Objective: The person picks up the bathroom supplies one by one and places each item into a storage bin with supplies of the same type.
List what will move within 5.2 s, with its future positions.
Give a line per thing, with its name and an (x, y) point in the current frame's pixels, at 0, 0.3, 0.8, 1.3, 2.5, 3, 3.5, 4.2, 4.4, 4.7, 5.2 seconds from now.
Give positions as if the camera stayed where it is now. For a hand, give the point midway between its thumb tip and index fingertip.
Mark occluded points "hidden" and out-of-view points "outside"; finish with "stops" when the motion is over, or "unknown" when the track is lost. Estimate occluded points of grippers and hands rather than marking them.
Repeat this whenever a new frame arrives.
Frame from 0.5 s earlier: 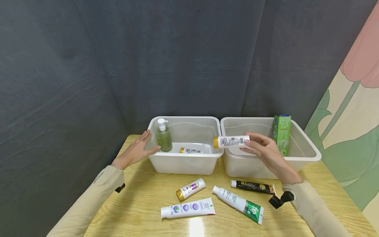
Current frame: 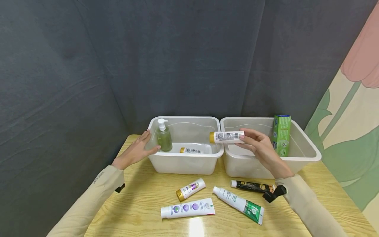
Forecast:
small white shampoo bottle with gold cap: (227, 137) (223, 135) (214, 132) (206, 130) (192, 130) (188, 131) (188, 133) (192, 146) stops
right hand: (245, 134) (239, 132) (231, 128) (221, 126) (206, 127) (200, 128) stops

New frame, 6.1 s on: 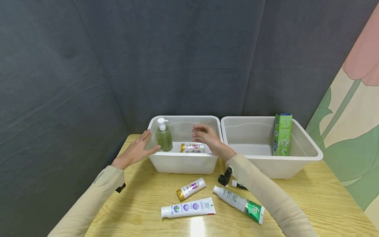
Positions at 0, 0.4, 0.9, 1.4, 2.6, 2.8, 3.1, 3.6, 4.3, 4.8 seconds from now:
right hand: (199, 130) (196, 131) (195, 135) (192, 140) (192, 156) (194, 159) (195, 165) (197, 174) (202, 179) (204, 183)

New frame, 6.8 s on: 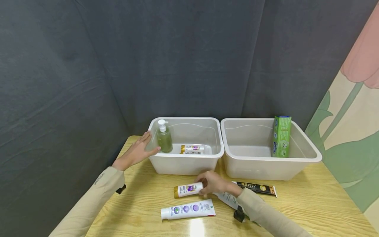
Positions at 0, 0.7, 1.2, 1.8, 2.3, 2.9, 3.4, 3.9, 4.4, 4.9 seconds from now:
small white shampoo bottle with gold cap: (189, 190) (187, 190) (186, 190) (185, 188) (184, 184) (182, 176) (181, 167) (183, 155) (184, 140) (184, 135)
right hand: (201, 188) (198, 186) (197, 185) (197, 182) (197, 180) (196, 171) (197, 162) (199, 150) (200, 138) (199, 132)

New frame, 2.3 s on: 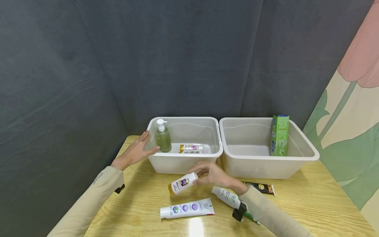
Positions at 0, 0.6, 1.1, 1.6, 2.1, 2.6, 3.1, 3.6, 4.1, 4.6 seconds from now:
small white shampoo bottle with gold cap: (184, 184) (181, 175) (180, 166) (182, 154) (183, 140) (184, 134) (184, 133) (187, 133) (188, 146) (188, 146)
right hand: (196, 179) (196, 171) (196, 161) (198, 149) (199, 137) (198, 132) (198, 130) (198, 129) stops

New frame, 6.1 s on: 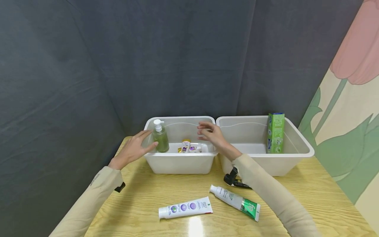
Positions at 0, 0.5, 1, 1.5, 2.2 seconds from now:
left hand: (159, 137) (161, 137) (164, 138) (168, 140) (173, 147)
right hand: (204, 127) (209, 128) (215, 129) (222, 132) (239, 133)

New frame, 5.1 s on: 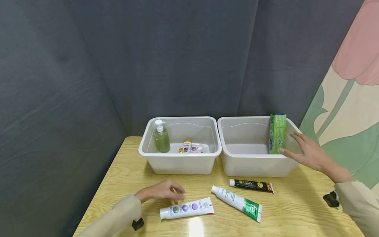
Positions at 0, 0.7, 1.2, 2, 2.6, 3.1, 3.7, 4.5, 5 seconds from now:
white toothpaste tube with purple circles: (188, 209) (188, 209) (187, 208) (185, 208) (188, 199) (193, 190) (202, 184) (219, 170) (230, 154)
left hand: (188, 195) (188, 207) (188, 211) (186, 210) (188, 201) (194, 193) (202, 187) (218, 172) (230, 156)

